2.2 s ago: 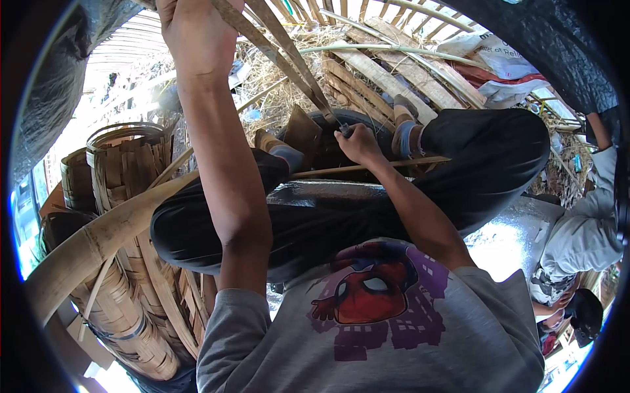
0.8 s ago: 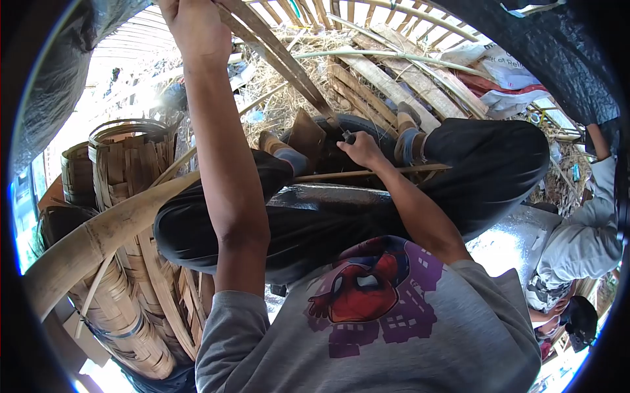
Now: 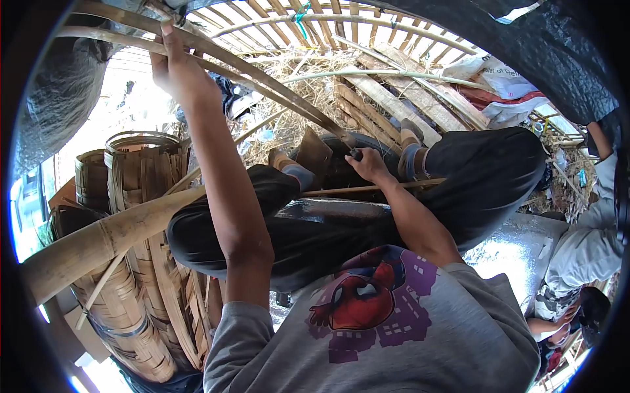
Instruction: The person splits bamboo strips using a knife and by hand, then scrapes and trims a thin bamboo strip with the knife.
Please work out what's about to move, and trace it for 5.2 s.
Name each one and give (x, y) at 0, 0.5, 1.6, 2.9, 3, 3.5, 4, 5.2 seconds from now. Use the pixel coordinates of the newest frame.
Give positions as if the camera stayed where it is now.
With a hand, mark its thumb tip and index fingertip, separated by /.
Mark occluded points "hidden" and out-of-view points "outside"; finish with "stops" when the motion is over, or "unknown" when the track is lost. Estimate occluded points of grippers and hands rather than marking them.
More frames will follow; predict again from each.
long knife with dark handle: (349, 147) (341, 153) (389, 121) (345, 151) stops
long thin bamboo strip: (222, 72) (195, 82) (191, 81) (168, 100) (175, 109) (174, 116) (180, 121) (210, 112)
pale bamboo strip: (224, 56) (200, 71) (197, 65) (181, 77) (182, 81) (220, 87) (281, 105) (394, 184)
left hand: (165, 26)/(172, 24) (134, 42)/(136, 44) (152, 39)/(150, 25) (134, 53)/(138, 45) (134, 49)/(133, 39) (106, 57)/(134, 76) (112, 91)/(135, 102) (134, 91)/(152, 90)
right hand: (346, 157)/(355, 157) (336, 157)/(341, 157) (380, 146)/(389, 145) (200, 109)/(206, 91) (189, 107)/(196, 92) (214, 119)/(216, 105) (271, 125)/(282, 143) (468, 223)/(396, 198)

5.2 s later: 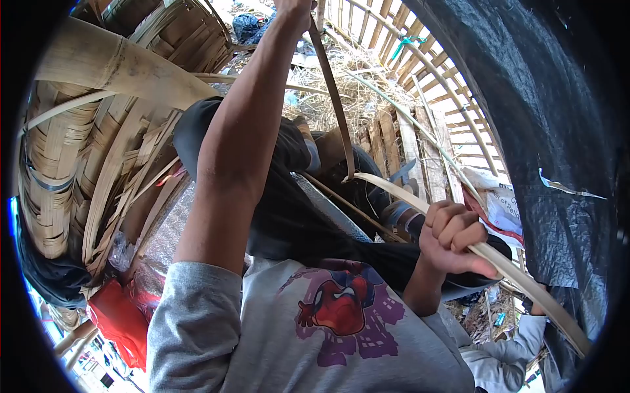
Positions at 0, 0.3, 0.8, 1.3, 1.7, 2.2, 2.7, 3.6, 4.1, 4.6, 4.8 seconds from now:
long thin bamboo strip: (320, 49) (311, 48) (295, 58) (294, 62) (335, 46) (429, 73) (497, 47) (207, 100) (288, 34) outside outside
pale bamboo strip: (463, 236) (465, 253) (457, 270) (474, 279) (483, 233) (488, 139) (478, 13) (460, 52) (476, 92) (496, 123) (500, 152)
left hand: outside outside outside/(279, 6) outside/(272, 8) outside outside/(451, 30) (494, 67)/(471, 95) (122, 107)/(193, 104) (314, 44)/(323, 56) outside/(339, 0) outside
right hand: (495, 283)/(455, 245) (503, 304)/(466, 268) (512, 326)/(476, 297) (537, 334)/(516, 314) (535, 262)/(506, 247) (501, 127)/(473, 143) (425, 59)/(403, 61) (444, 36)/(427, 59) (416, 91)/(414, 101) (458, 105)/(447, 107) (484, 141)/(470, 134)

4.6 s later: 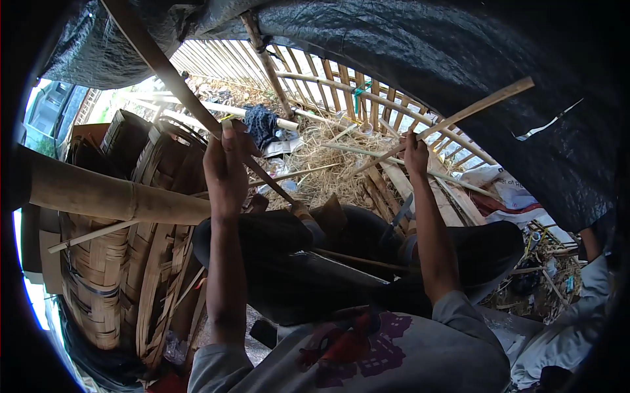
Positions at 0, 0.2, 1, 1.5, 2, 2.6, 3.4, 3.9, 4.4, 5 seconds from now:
long knife with dark handle: (399, 216) (399, 216) (399, 216) (400, 208) (390, 216) (498, 91) (415, 140) (358, 139) (307, 208) (331, 209)
long thin bamboo strip: (219, 133) (221, 113) (280, 99) (321, 121) (349, 113) (348, 136) (273, 239) (319, 231) (353, 196) (363, 194)
pale bamboo strip: (421, 136) (440, 157) (421, 199) (385, 188) stops
left hand: (227, 127)/(244, 132) (226, 107)/(243, 117) (285, 105)/(282, 110) (316, 131)/(317, 121) (343, 122)/(345, 112) (336, 150)/(339, 135) (213, 292)/(205, 279) (250, 298)/(252, 294) (325, 268)/(329, 265) (340, 261)/(340, 260)
right hand: (408, 131)/(404, 137) (446, 148)/(434, 149) (423, 205)/(419, 210) (380, 231)/(402, 225) (379, 250)/(377, 254) (429, 152)/(436, 148) (406, 142)/(407, 150) (374, 199)/(378, 206) (361, 255)/(372, 248) (376, 246)/(378, 243)

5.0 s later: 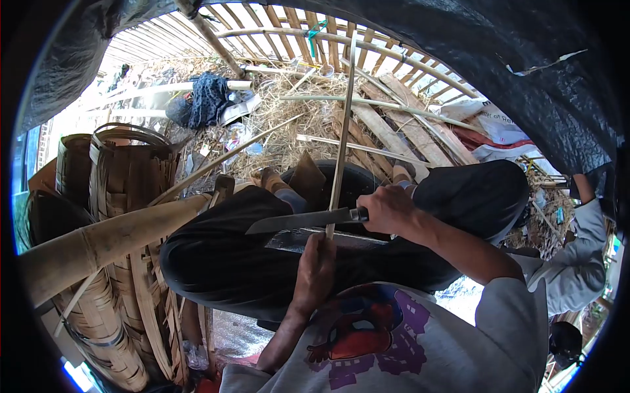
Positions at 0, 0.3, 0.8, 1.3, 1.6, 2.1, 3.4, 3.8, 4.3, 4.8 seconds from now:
long knife with dark handle: (308, 220) (349, 163) (345, 139) (347, 140) (380, 114) (333, 195) (313, 178) (305, 206) (348, 190) (351, 167)
long thin bamboo strip: (342, 157) (350, 177) (349, 181) (344, 166) (356, 184) (354, 180) (329, 189) (343, 166) (341, 183) (344, 180)
left hand: (331, 245)/(331, 243) (333, 261)/(334, 259) (315, 293)/(316, 287) (309, 302)/(307, 292) (319, 292)/(318, 283) (317, 288)/(318, 282) (305, 306)/(306, 302) (333, 245)/(340, 246) (340, 256)/(342, 240) (331, 271)/(335, 278)
right hand: (368, 215)/(369, 209) (390, 177)/(397, 176) (395, 153)/(400, 153) (382, 163)/(388, 160) (405, 136)/(412, 135) (392, 183)/(389, 177) (368, 182)/(367, 174) (363, 217)/(363, 207) (336, 201)/(350, 207) (340, 180)/(353, 190)

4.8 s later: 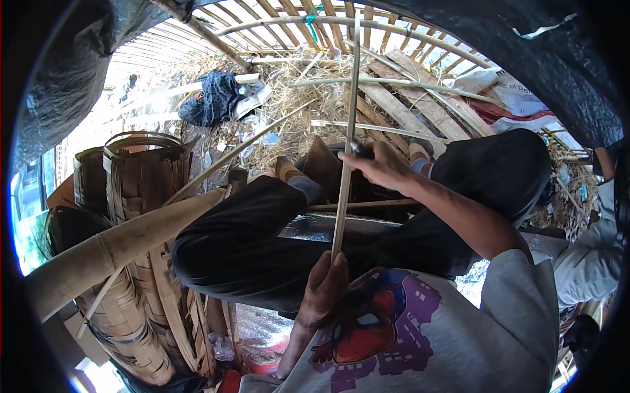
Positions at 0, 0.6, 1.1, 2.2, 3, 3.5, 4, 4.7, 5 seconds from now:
long knife with dark handle: (356, 148) (313, 234) (335, 176) (311, 196) (329, 200) (331, 181) (319, 221) (352, 143) (348, 178)
long thin bamboo strip: (348, 162) (344, 158) (356, 166) (352, 160) (359, 164) (355, 162) (360, 160) (362, 175) (356, 176)
left hand: (339, 259)/(344, 267) (353, 246)/(347, 233) (349, 256)/(345, 255) (340, 261)/(342, 260) (349, 268)/(346, 257) (342, 262)/(339, 260) (348, 262)/(342, 261) (341, 268)/(337, 270) (341, 272)/(335, 273)
right hand: (344, 162)/(360, 172) (370, 232)/(375, 223) (385, 192)/(389, 185) (372, 209)/(376, 201) (385, 212)/(389, 206) (387, 200)/(391, 197) (380, 219)/(385, 212) (392, 163)/(401, 160) (351, 196)/(363, 204)

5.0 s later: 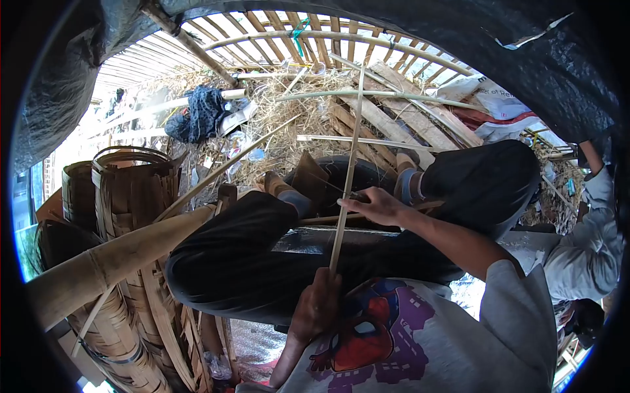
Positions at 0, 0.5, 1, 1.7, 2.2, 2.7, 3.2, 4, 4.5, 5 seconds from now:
long knife with dark handle: (340, 190) (353, 140) (352, 118) (431, 93) (466, 98) (395, 129) (274, 222) (317, 167) (320, 147) (316, 183)
long thin bamboo strip: (348, 187) (355, 194) (356, 183) (309, 166) (288, 171) (246, 169) (261, 161) (325, 183) (328, 169) (343, 169)
left hand: (339, 282)/(333, 283) (332, 298)/(334, 297) (333, 278)/(332, 275) (295, 265)/(303, 278) (261, 291)/(272, 301) (277, 267)/(277, 280) (300, 251)/(299, 245) (327, 295)/(320, 291) (340, 309)/(327, 300) (326, 302)/(321, 299)
right hand: (344, 207)/(356, 214) (348, 184)/(354, 194) (348, 169)/(362, 182) (400, 122)/(405, 134) (437, 104)/(436, 113) (380, 134)/(390, 141) (328, 239)/(344, 217) (359, 175)/(375, 163) (358, 159)/(378, 158) (358, 184)/(380, 169)

